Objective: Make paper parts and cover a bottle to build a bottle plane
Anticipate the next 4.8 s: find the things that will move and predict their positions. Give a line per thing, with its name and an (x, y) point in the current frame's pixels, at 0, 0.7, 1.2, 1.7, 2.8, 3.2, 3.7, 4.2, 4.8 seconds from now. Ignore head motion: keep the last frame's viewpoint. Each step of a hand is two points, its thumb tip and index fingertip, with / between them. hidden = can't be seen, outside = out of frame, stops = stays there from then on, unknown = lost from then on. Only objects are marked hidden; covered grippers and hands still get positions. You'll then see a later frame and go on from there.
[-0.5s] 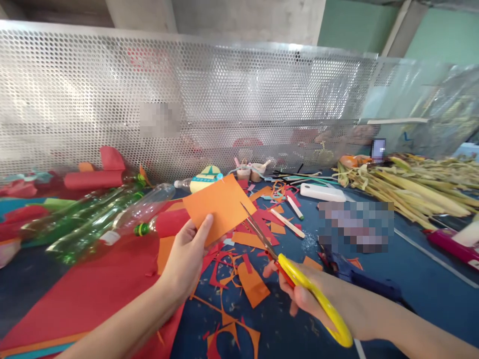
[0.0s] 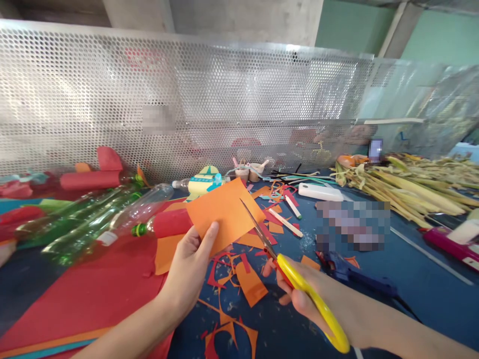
orange paper square: (225, 213) (223, 214) (226, 216) (233, 220) (228, 231) (232, 236) (236, 240) (236, 240) (239, 243)
yellow-handled scissors: (288, 269) (282, 261) (283, 261) (289, 262) (282, 265) (285, 265) (283, 263) (280, 266) (282, 260)
left hand: (219, 223)/(224, 214) (220, 222)/(224, 216) (224, 224)/(226, 220) (228, 231)/(233, 220) (228, 236)/(233, 229) (232, 240)/(239, 237) (234, 243)/(241, 240) (235, 246)/(241, 241) (239, 247)/(246, 245)
right hand: (271, 293)/(268, 284) (283, 277)/(288, 284) (283, 279)/(282, 283) (290, 288)/(281, 285) (276, 280)/(279, 285) (278, 283)/(276, 284) (281, 278)/(278, 282) (272, 279)/(277, 286) (275, 269)/(277, 283)

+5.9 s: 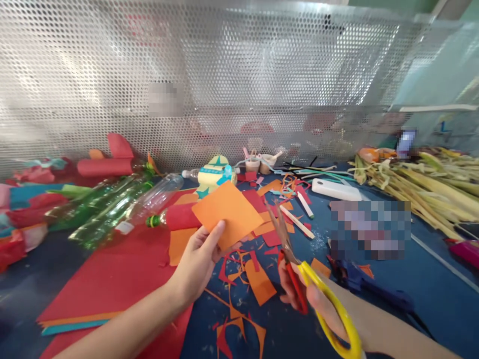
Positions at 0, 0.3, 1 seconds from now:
orange paper square: (228, 214) (226, 216) (236, 226)
left hand: (226, 222)/(229, 221) (227, 221)/(231, 219) (246, 239)/(245, 237)

